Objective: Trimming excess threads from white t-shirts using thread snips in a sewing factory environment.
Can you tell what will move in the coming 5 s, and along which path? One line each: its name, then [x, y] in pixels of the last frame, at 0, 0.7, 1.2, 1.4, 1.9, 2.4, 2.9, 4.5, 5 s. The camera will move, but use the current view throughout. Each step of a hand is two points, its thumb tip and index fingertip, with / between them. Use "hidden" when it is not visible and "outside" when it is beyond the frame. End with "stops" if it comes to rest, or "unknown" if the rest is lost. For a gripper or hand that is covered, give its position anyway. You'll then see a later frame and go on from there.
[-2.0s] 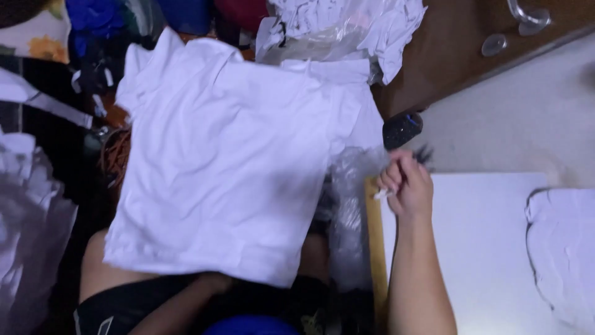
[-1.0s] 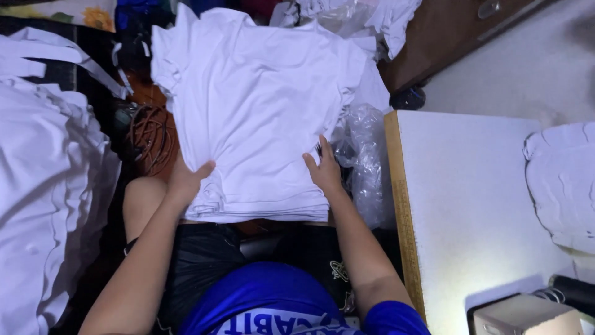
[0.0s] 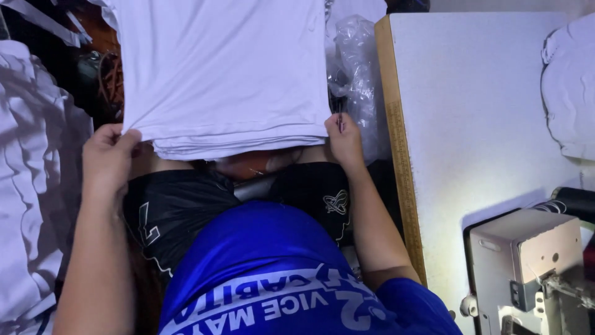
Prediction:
black thread snips: [339, 123] [340, 113] [340, 106] [340, 103] [337, 121] [334, 139] hidden hidden [436, 12]
bunch of white t-shirts: [225, 51] [233, 62] [236, 57] [238, 53] [251, 55] [237, 47] [238, 12] outside [236, 73]
left hand: [138, 132]/[137, 131] [150, 145]/[150, 147] [135, 118]/[146, 135] [156, 120]/[152, 140] [246, 146]/[238, 116] [300, 113]/[296, 97] [280, 66]/[282, 53] unknown
right hand: [330, 122]/[328, 126] [319, 143]/[318, 143] [322, 110]/[327, 123] [327, 107]/[332, 112] [323, 112]/[325, 118] [325, 93]/[323, 106] [287, 78]/outside outside [329, 67]/[334, 58]

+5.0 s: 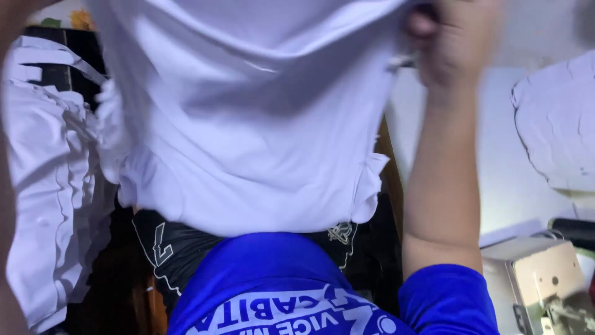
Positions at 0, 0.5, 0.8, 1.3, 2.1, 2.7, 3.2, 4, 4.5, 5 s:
black thread snips: [402, 61] [330, 129] [299, 158] [259, 197] [284, 151] [288, 166] [282, 170] [294, 152] [272, 175] [286, 189]
bunch of white t-shirts: [251, 107] [233, 95] [241, 118] [236, 126] [235, 118] [240, 110] [242, 110] [248, 98] [245, 117] [234, 122]
right hand: [324, 102]/[328, 96] [297, 164]/[300, 148] [296, 205]/[280, 189] [266, 200]/[268, 197] [269, 158]/[266, 161] [292, 168]/[287, 165] [278, 175]/[282, 169] [283, 155]/[287, 136] [269, 170]/[280, 173] [277, 188]/[281, 191]

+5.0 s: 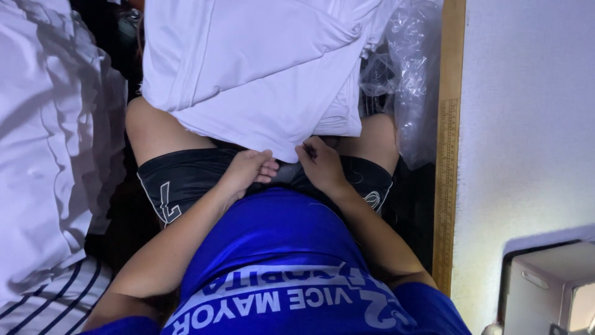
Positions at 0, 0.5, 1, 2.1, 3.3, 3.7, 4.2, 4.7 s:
black thread snips: [309, 150] [279, 125] [266, 95] [285, 137] [308, 136] [306, 136] [292, 145] [291, 145]
left hand: [270, 153]/[273, 160] [246, 121]/[246, 135] [261, 129]/[261, 136] [267, 130]/[271, 135] [277, 150]/[283, 164] [277, 142]/[280, 157] [267, 133]/[267, 147] [272, 134]/[270, 152]
right hand: [298, 148]/[303, 151] [262, 133]/[261, 132] [254, 110]/[255, 112] [279, 145]/[285, 132] [297, 135]/[298, 132] [291, 139]/[291, 136] [293, 151]/[294, 135] [289, 148]/[292, 142]

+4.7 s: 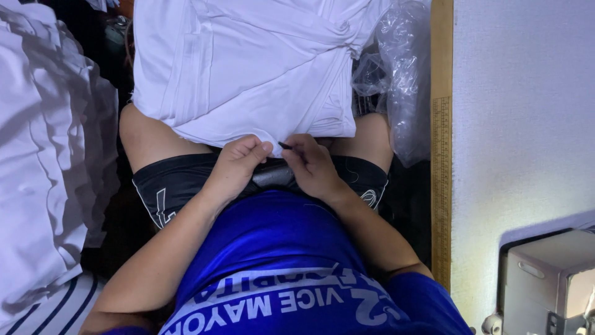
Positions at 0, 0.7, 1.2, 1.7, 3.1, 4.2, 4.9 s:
black thread snips: [287, 147] [299, 139] [289, 130] [290, 132] [295, 138] [291, 138] [296, 142]
left hand: [268, 137]/[266, 155] [270, 161]/[275, 170] [247, 134]/[253, 151] [258, 132]/[262, 144] [268, 155]/[276, 163] [271, 148]/[271, 145] [263, 145]/[267, 145]
right hand: [286, 150]/[288, 144] [288, 141]/[291, 139] [279, 132]/[279, 140] [285, 138]/[284, 123] [282, 139]/[282, 132] [277, 140]/[271, 136] [284, 140]/[277, 135]

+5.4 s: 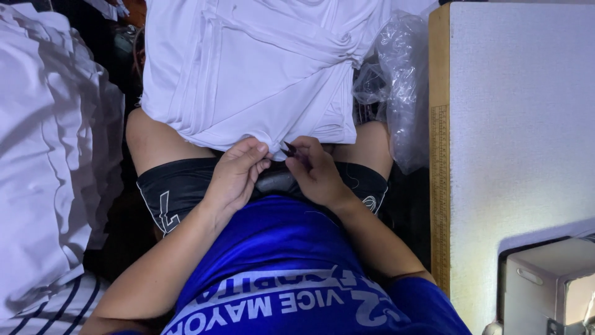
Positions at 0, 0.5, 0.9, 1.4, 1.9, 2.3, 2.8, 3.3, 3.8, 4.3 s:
black thread snips: [291, 151] [284, 151] [319, 149] [297, 150] [305, 145] [314, 147] [328, 146] [320, 147] [318, 145] [319, 141]
bunch of white t-shirts: [247, 61] [249, 58] [250, 64] [246, 65] [252, 65] [259, 65] [263, 73] [259, 76] [261, 73] [265, 71]
left hand: [266, 144]/[267, 147] [269, 146]/[270, 152] [227, 100]/[229, 97] [266, 166]/[272, 176] [272, 155]/[278, 174] [237, 65]/[225, 44] [178, 41]/[185, 52] [287, 159]/[298, 171] [281, 156]/[268, 170] [285, 153]/[291, 159]
right hand: [289, 158]/[291, 143] [283, 155]/[286, 147] [305, 141]/[310, 147] [285, 149]/[288, 142] [296, 148]/[290, 149] [302, 148]/[296, 153] [317, 148]/[311, 153] [306, 149]/[303, 149] [305, 146]/[299, 148] [303, 143]/[303, 136]

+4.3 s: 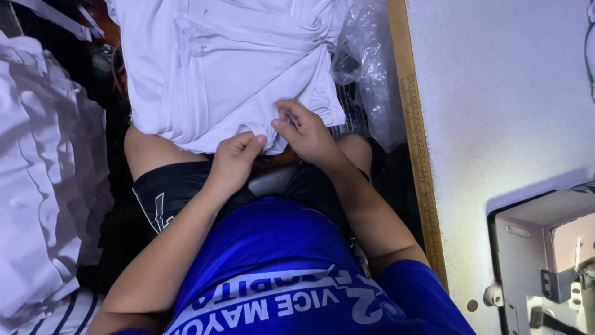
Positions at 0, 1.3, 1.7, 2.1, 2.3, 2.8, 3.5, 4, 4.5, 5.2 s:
black thread snips: [291, 120] [276, 139] [275, 140] [302, 145] [287, 149] [285, 146] [292, 129] [290, 145] [280, 152] [306, 145]
left hand: [260, 138]/[268, 144] [261, 138]/[268, 141] [261, 139]/[267, 143] [198, 87]/[187, 69] [249, 154]/[253, 161] [262, 153]/[267, 164] [260, 139]/[266, 148] [261, 145]/[263, 156] [263, 145]/[267, 154] [188, 84]/[174, 68]
right hand: [275, 124]/[275, 118] [274, 145]/[276, 136] [274, 145]/[276, 139] [292, 145]/[300, 151] [277, 151]/[277, 140] [277, 144]/[272, 139] [276, 133]/[277, 130] [279, 145]/[273, 145] [277, 155]/[280, 145] [295, 141]/[298, 142]

